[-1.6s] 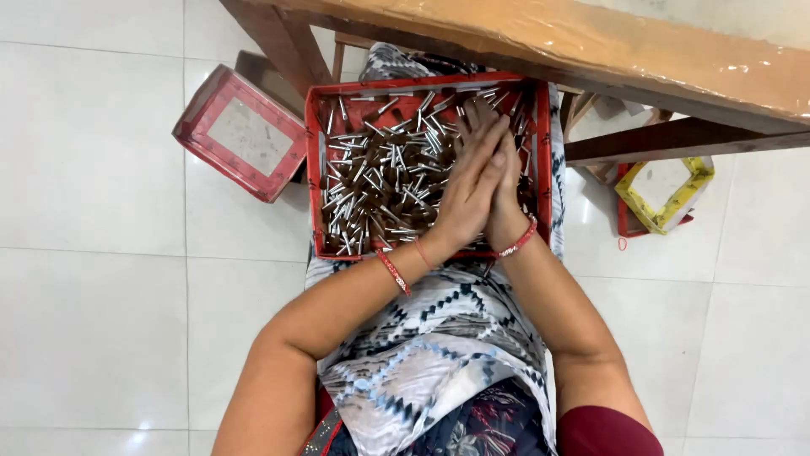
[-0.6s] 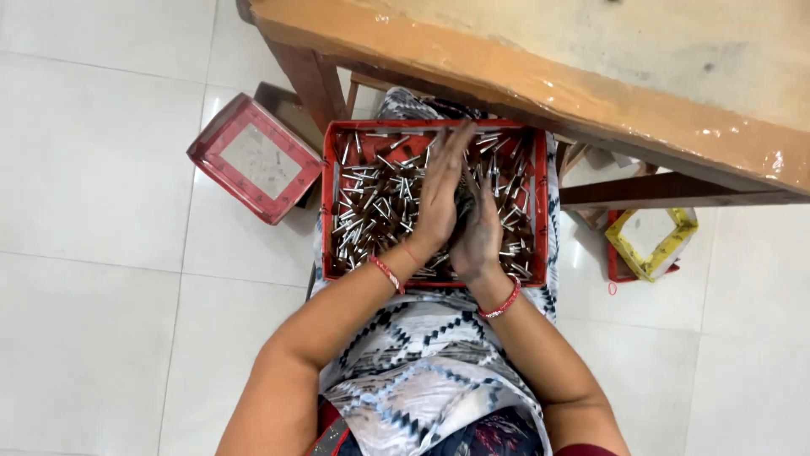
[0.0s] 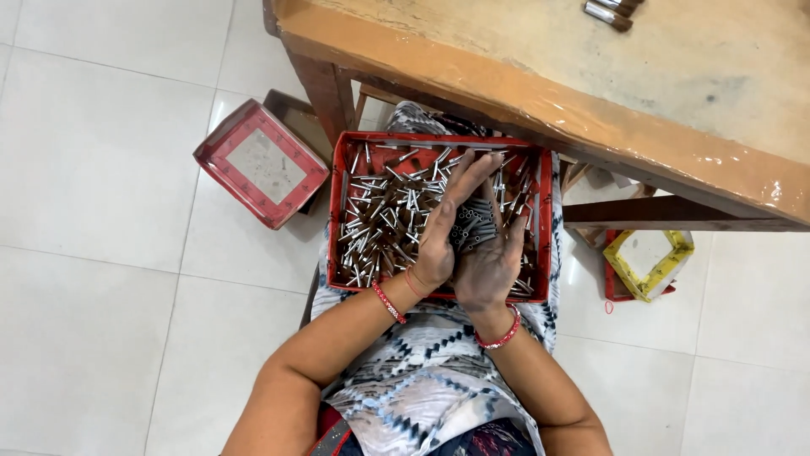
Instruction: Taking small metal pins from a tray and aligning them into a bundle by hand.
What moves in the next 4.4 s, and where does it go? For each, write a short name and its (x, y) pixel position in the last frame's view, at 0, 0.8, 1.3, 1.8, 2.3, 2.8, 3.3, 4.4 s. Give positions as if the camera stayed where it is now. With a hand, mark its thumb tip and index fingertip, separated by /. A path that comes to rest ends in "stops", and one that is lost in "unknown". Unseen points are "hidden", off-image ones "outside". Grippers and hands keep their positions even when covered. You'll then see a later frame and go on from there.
handful of small metal-ferrule brush tips: (473, 224) (495, 218) (491, 221) (481, 221) hidden hidden hidden hidden
small bunch of metal-ferrule brush tips: (613, 10) (613, 10) (613, 10) (613, 10) (613, 10) (613, 10) (613, 10) outside
left hand: (451, 202)/(488, 160) (494, 214)/(509, 186) (496, 207)/(509, 184) (475, 194)/(486, 168) (468, 321)/(479, 304) (461, 306)/(472, 299) (461, 329)/(476, 323) (459, 263)/(469, 252)
right hand: (526, 217)/(482, 181) (508, 196)/(476, 182) (526, 189)/(474, 166) (513, 189)/(490, 176) (498, 282)/(498, 270) (500, 289)/(498, 278) (513, 311)/(510, 298) outside

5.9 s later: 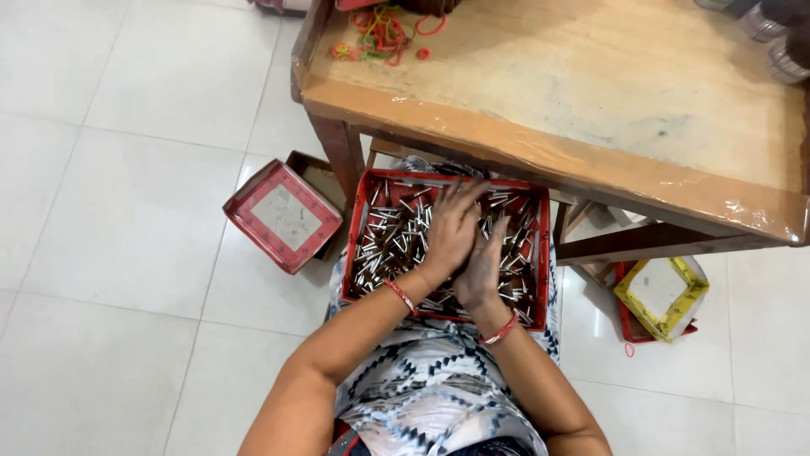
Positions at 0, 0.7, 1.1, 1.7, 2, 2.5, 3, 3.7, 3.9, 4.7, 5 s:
small bunch of metal-ferrule brush tips: (481, 232) (499, 243) (508, 252) (495, 240) (491, 237) (497, 239) (504, 240) (476, 230) (485, 229) (485, 227) (479, 227)
left hand: (486, 218)/(498, 200) (497, 230)/(507, 209) (506, 251)/(509, 228) (493, 226)/(506, 207) (493, 226)/(506, 208) (492, 227)/(505, 207) (493, 220)/(507, 202) (482, 218)/(497, 200) (491, 220)/(500, 201) (474, 207)/(483, 184) (482, 218)/(491, 199)
right hand: (511, 225)/(475, 209) (517, 228)/(487, 204) (521, 226)/(486, 214) (503, 220)/(470, 213) (513, 219)/(488, 203) (506, 225)/(481, 203) (510, 212)/(476, 194) (500, 221)/(469, 212) (509, 212)/(473, 200) stops

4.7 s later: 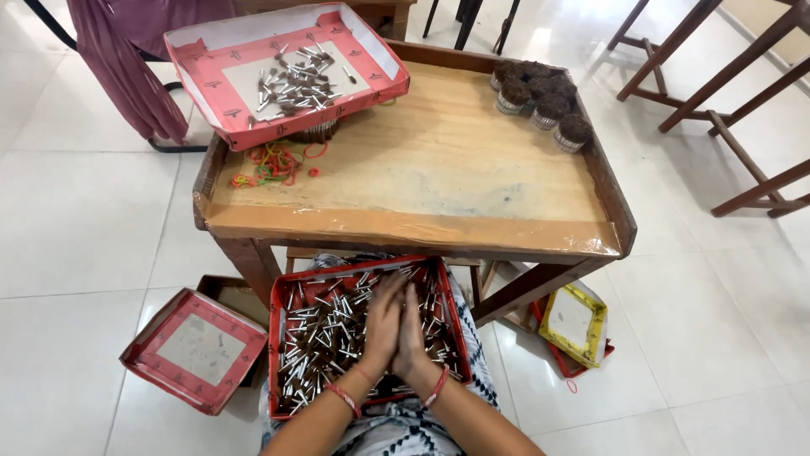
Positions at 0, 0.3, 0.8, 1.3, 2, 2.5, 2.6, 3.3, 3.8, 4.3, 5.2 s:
small bunch of metal-ferrule brush tips: (402, 307) (397, 308) (409, 312) (419, 313) (396, 311) (396, 312) (418, 319) (399, 312) (412, 316) (420, 318) (406, 313)
left hand: (389, 290)/(392, 269) (397, 299)/(401, 280) (406, 307)/(412, 288) (404, 303)/(410, 284) (395, 296)/(404, 282) (401, 298)/(411, 281) (404, 304)/(411, 285) (401, 302)/(410, 284) (414, 307)/(419, 286) (410, 308)/(417, 289) (417, 312)/(423, 293)
right hand: (414, 286)/(389, 287) (414, 290)/(382, 289) (417, 297)/(395, 286) (412, 295)/(391, 297) (414, 300)/(402, 296) (417, 298)/(393, 295) (422, 291)/(389, 289) (419, 299)/(397, 297) (419, 296)/(391, 293) (419, 301)/(396, 289) (421, 294)/(396, 288)

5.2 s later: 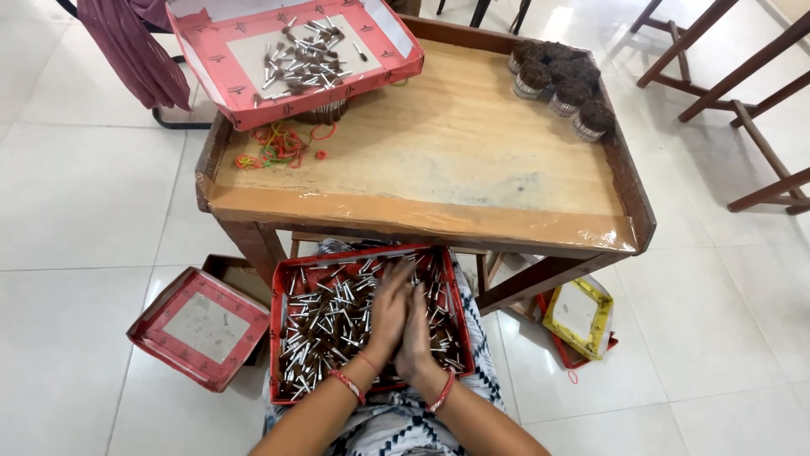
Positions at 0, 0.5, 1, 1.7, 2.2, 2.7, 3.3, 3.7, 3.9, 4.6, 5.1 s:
small bunch of metal-ferrule brush tips: (410, 301) (419, 308) (425, 315) (419, 306) (409, 308) (407, 312) (413, 313) (425, 313) (424, 315) (412, 320) (387, 336)
left hand: (422, 300)/(428, 282) (414, 305)/(417, 284) (414, 305)/(419, 284) (420, 303)/(421, 280) (406, 289)/(408, 268) (406, 295)/(411, 273) (411, 300)/(413, 278) (415, 306)/(420, 285) (409, 299)/(413, 278) (401, 300)/(409, 278) (355, 312)/(381, 274)
right hand: (426, 283)/(400, 276) (428, 295)/(403, 282) (431, 296)/(409, 283) (426, 285)/(402, 281) (427, 287)/(400, 280) (427, 289)/(405, 289) (428, 296)/(401, 291) (431, 296)/(398, 280) (435, 294)/(410, 290) (429, 297)/(403, 289) (445, 321)/(396, 304)

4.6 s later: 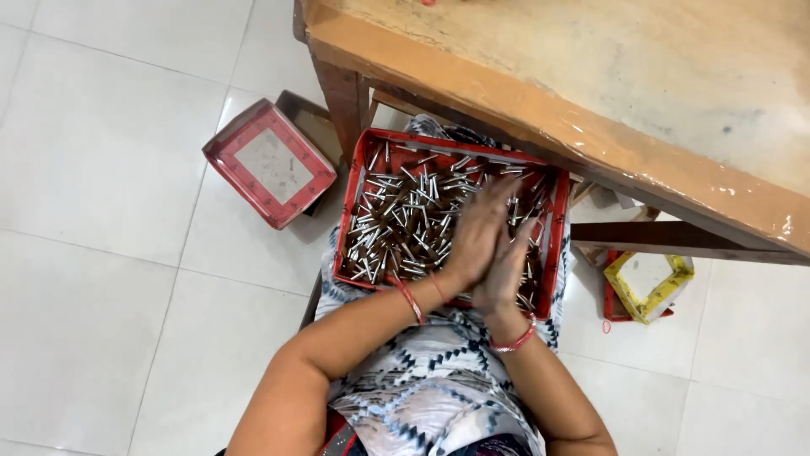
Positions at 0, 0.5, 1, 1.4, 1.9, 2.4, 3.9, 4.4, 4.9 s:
small bunch of metal-ferrule brush tips: (505, 237) (483, 254) (521, 257) hidden hidden hidden hidden hidden hidden
single metal-ferrule brush tip: hidden hidden hidden hidden hidden hidden (469, 251) (472, 223) (475, 26)
left hand: (504, 214)/(520, 187) (465, 222)/(504, 180) (515, 240)/(526, 209) (456, 202)/(461, 193) (455, 233)/(460, 211) (439, 240)/(452, 216) (463, 255)/(468, 223) (468, 233)/(473, 219) (472, 44)/(478, 30)
right hand: (538, 220)/(499, 195) (559, 259)/(493, 214) (553, 229)/(512, 201) (562, 237)/(540, 213) (520, 241)/(516, 225) (512, 249)/(517, 231) (477, 264)/(479, 256) (485, 242)/(494, 216) outside

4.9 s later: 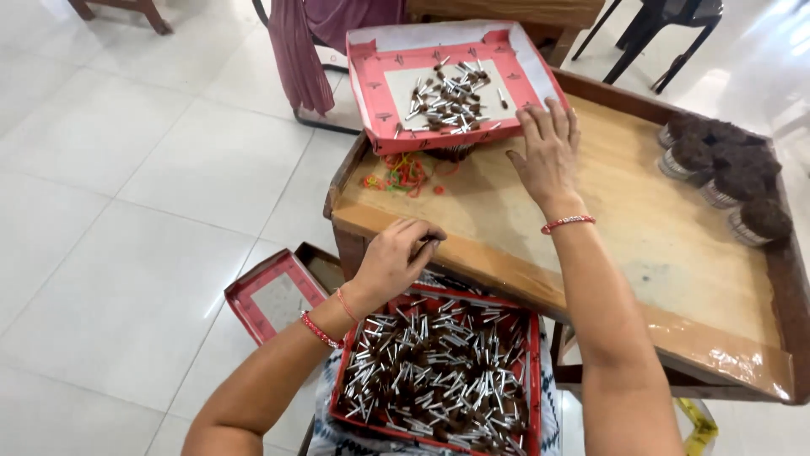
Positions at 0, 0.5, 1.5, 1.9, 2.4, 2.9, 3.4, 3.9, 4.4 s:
pink cardboard tray with a few brush tips: (452, 89) (465, 67) (475, 75) stops
large round banded bundle of brush tips: (449, 152) (454, 144) (431, 209) (502, 222) (548, 228) (538, 233) (540, 229) (536, 235) (543, 219)
orange-red rubber band: hidden hidden (463, 208) (516, 208) (555, 223) (539, 228) (538, 225) (512, 191) (437, 180)
single metal-ferrule brush tip: (432, 239) (406, 211) (361, 160) stops
left hand: (434, 246)/(438, 238) (461, 171)/(441, 117) (453, 241)/(429, 172) (517, 236)/(489, 186) (534, 229)/(530, 216) (523, 236)/(525, 204) (526, 240)/(524, 204) (486, 167)/(476, 165) (529, 209)/(532, 200)
right hand: (511, 155)/(521, 117) (523, 123)/(531, 118) (498, 146)/(507, 121) (508, 269)/(526, 186) (523, 250)/(565, 186) (520, 259)/(556, 199) (524, 263)/(556, 190) (522, 272)/(549, 189) (526, 256)/(561, 183)

